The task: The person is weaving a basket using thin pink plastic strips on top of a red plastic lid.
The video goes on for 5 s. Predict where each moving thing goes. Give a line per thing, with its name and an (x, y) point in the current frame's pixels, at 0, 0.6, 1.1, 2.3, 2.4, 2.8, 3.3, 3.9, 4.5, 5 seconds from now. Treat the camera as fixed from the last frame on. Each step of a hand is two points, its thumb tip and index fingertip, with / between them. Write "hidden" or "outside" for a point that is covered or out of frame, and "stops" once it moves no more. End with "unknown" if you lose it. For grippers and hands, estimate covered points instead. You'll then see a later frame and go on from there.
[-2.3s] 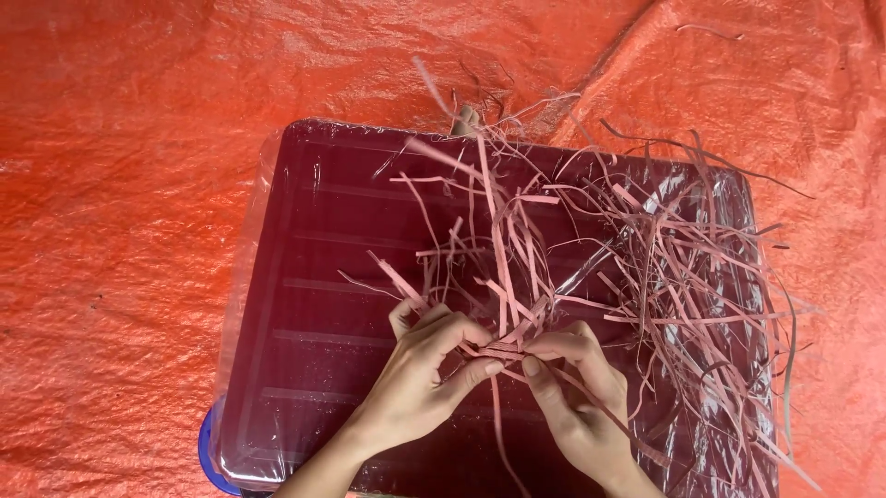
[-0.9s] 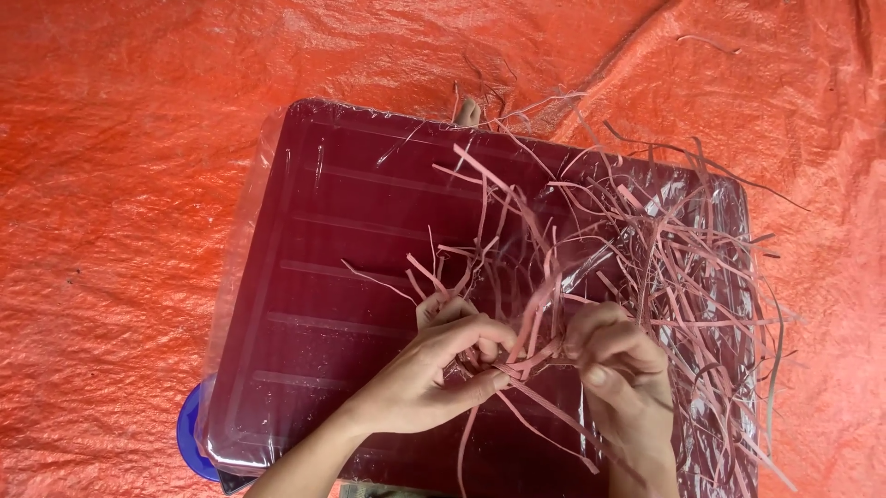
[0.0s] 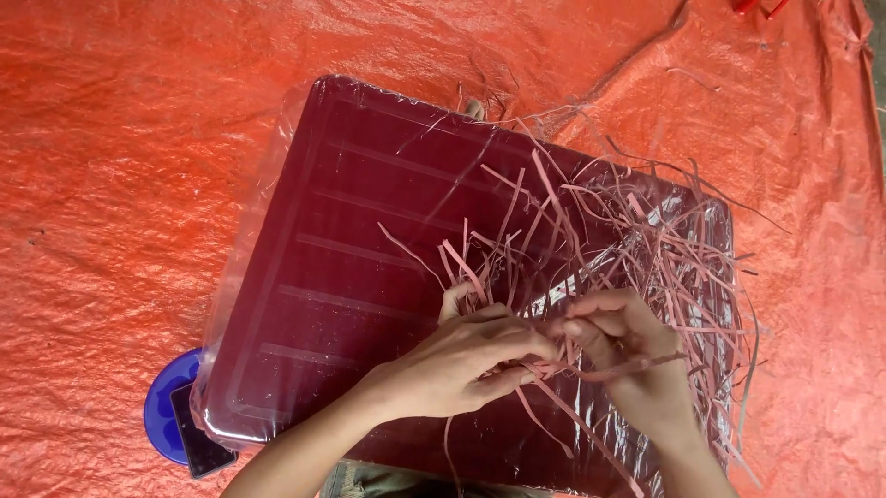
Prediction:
left hand: (535, 379)/(551, 367) (533, 373)/(547, 366) (539, 390)/(559, 389) (508, 385)/(542, 358) (506, 385)/(540, 354) (509, 381)/(538, 351) (525, 358)/(529, 327) (527, 356)/(510, 352) (525, 351)/(516, 354) (526, 353)/(503, 355)
right hand: (563, 330)/(568, 313) (550, 308)/(545, 297) (525, 358)/(549, 361) (545, 344)/(530, 356) (533, 341)/(508, 350) (534, 346)/(506, 348) (541, 376)/(534, 348) (532, 368)/(538, 349) (528, 373)/(544, 357) (552, 337)/(543, 333)

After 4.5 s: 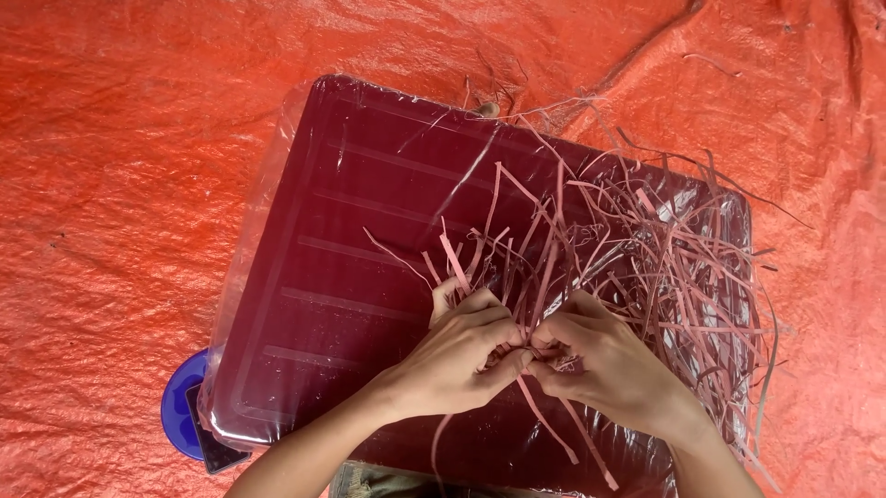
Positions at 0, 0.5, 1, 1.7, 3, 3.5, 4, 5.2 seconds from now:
partly woven pink strip basket: (530, 340) (528, 337) (530, 340) (521, 339) (524, 332) (526, 306) (526, 298) (537, 331)
left hand: (527, 357)/(518, 359) (528, 359)/(505, 360) (529, 364)/(520, 358) (524, 367)/(506, 368) (523, 363)/(508, 359) (514, 337)/(511, 334) (516, 322)/(503, 328) (533, 365)/(515, 357)
right hand: (532, 378)/(548, 362) (555, 343)/(546, 338) (555, 344)/(542, 340) (538, 358)/(532, 358) (561, 346)/(531, 343) (630, 332)/(622, 303) (522, 365)/(524, 337) (564, 365)/(548, 346)

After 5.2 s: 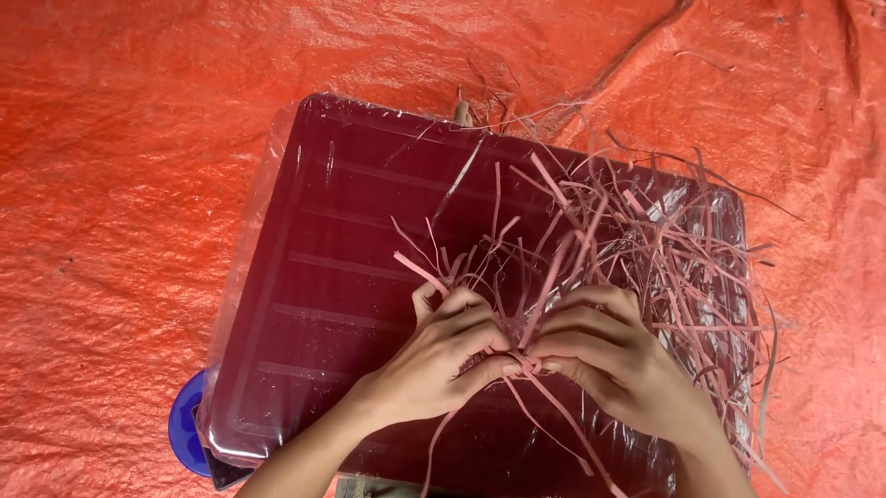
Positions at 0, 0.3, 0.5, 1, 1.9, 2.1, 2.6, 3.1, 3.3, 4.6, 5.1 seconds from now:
partly woven pink strip basket: (519, 338) (519, 340) (521, 340) (532, 334) (541, 313) (541, 311) (532, 311) (532, 311) (523, 305) (519, 303) (507, 287)
left hand: (517, 371)/(500, 364) (516, 370)/(500, 361) (517, 370)/(499, 360) (527, 355)/(535, 329) (507, 343)/(492, 314) (502, 345)/(500, 308) (496, 355)/(493, 330) (493, 365)/(496, 345) (486, 369)/(499, 349) (505, 328)/(503, 296) (491, 318)/(487, 282)
right hand: (546, 370)/(529, 352) (547, 373)/(533, 366) (546, 377)/(532, 366) (562, 358)/(545, 345) (589, 327)/(574, 319) (587, 329)/(576, 319) (543, 352)/(541, 301) (535, 343)/(549, 295) (534, 339)/(551, 303) (517, 352)/(535, 351) (544, 360)/(571, 339)

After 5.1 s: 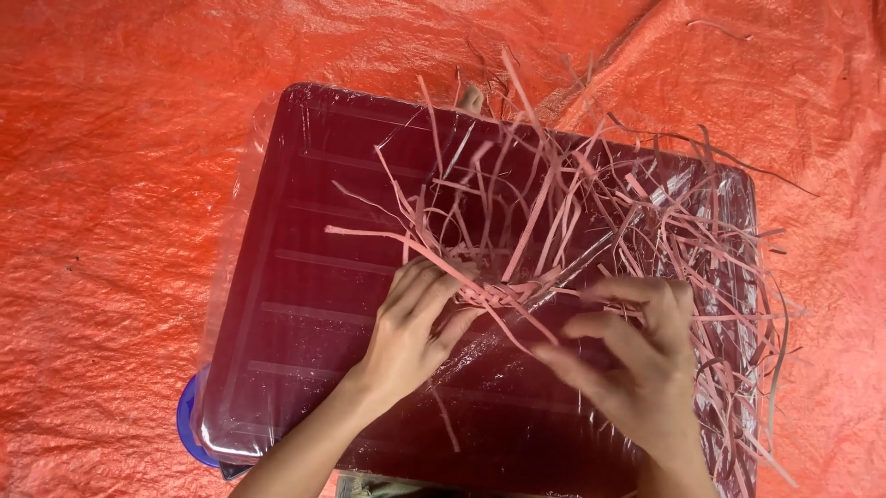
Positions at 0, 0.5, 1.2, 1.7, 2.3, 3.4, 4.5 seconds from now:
partly woven pink strip basket: (494, 279) (492, 297) (479, 277) (489, 288) (499, 277) (487, 281) (467, 256)
left hand: (478, 312)/(472, 275) (490, 329)/(470, 282) (485, 308)/(462, 270) (488, 322)/(471, 283) (467, 311)/(476, 267) (474, 322)/(450, 292) (459, 299)/(443, 279)
right hand: (529, 357)/(558, 335) (515, 363)/(521, 366) (526, 337)/(531, 336) (546, 347)/(547, 328) (498, 331)/(501, 331) (484, 353)/(485, 356) (480, 356)/(470, 340)

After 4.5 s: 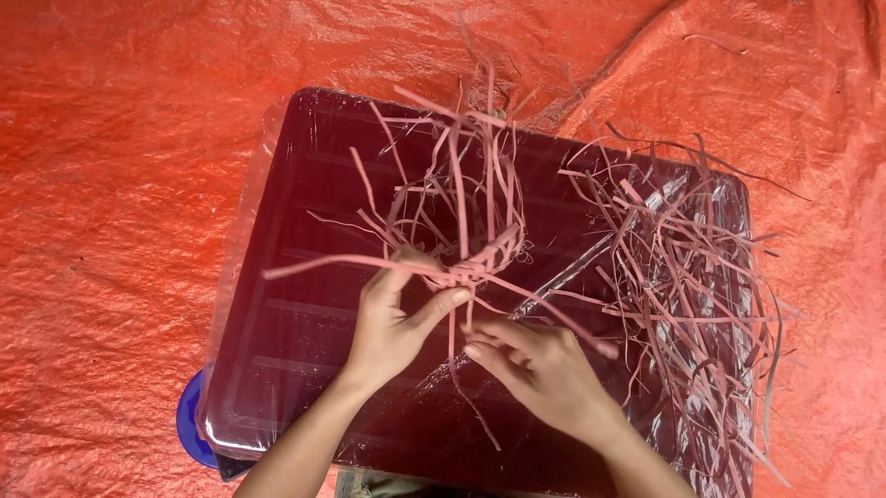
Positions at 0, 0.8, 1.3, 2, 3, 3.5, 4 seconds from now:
partly woven pink strip basket: (468, 255) (497, 289) (507, 300) (487, 297) (495, 309) (499, 315) (497, 317)
left hand: (459, 296)/(444, 276) (474, 322)/(454, 260) (500, 359)/(489, 304) (488, 333)/(471, 278) (485, 332)/(490, 318) (489, 340)/(488, 319) (491, 343)/(496, 318)
right hand: (479, 352)/(470, 337) (523, 318)/(543, 278) (528, 334)/(538, 290) (526, 327)/(540, 283) (529, 353)/(507, 352) (541, 325)/(533, 302) (579, 328)/(575, 321)

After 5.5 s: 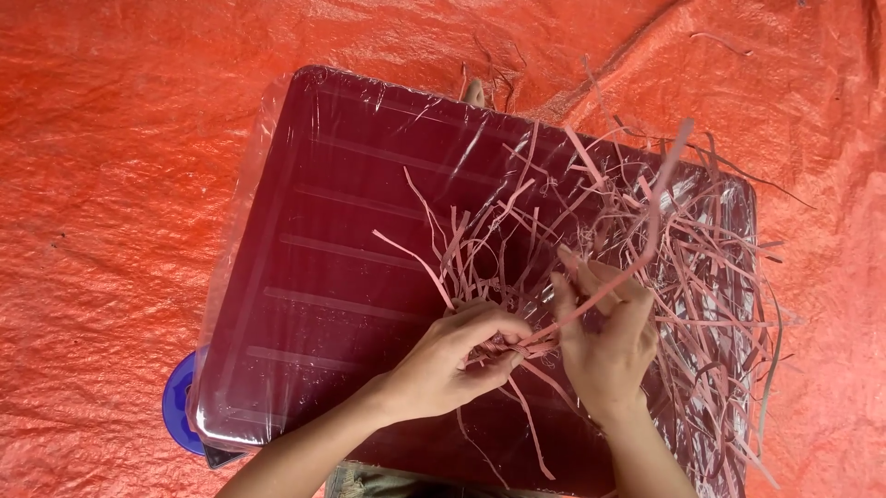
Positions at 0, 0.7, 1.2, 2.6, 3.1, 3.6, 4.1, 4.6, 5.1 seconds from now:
left hand: (516, 363)/(526, 344) (520, 367)/(531, 349) (518, 367)/(531, 348) (509, 338)/(518, 313) (498, 350)/(513, 307) (505, 340)/(522, 312) (505, 338)/(521, 309) (505, 340)/(525, 302) (498, 338)/(517, 289)
right hand: (555, 281)/(598, 276) (571, 291)/(583, 268) (561, 333)/(535, 314) (515, 347)/(535, 330) (517, 340)/(537, 333) (510, 345)/(524, 327) (548, 324)/(536, 316) (538, 330)/(525, 317) (542, 313)/(530, 302)

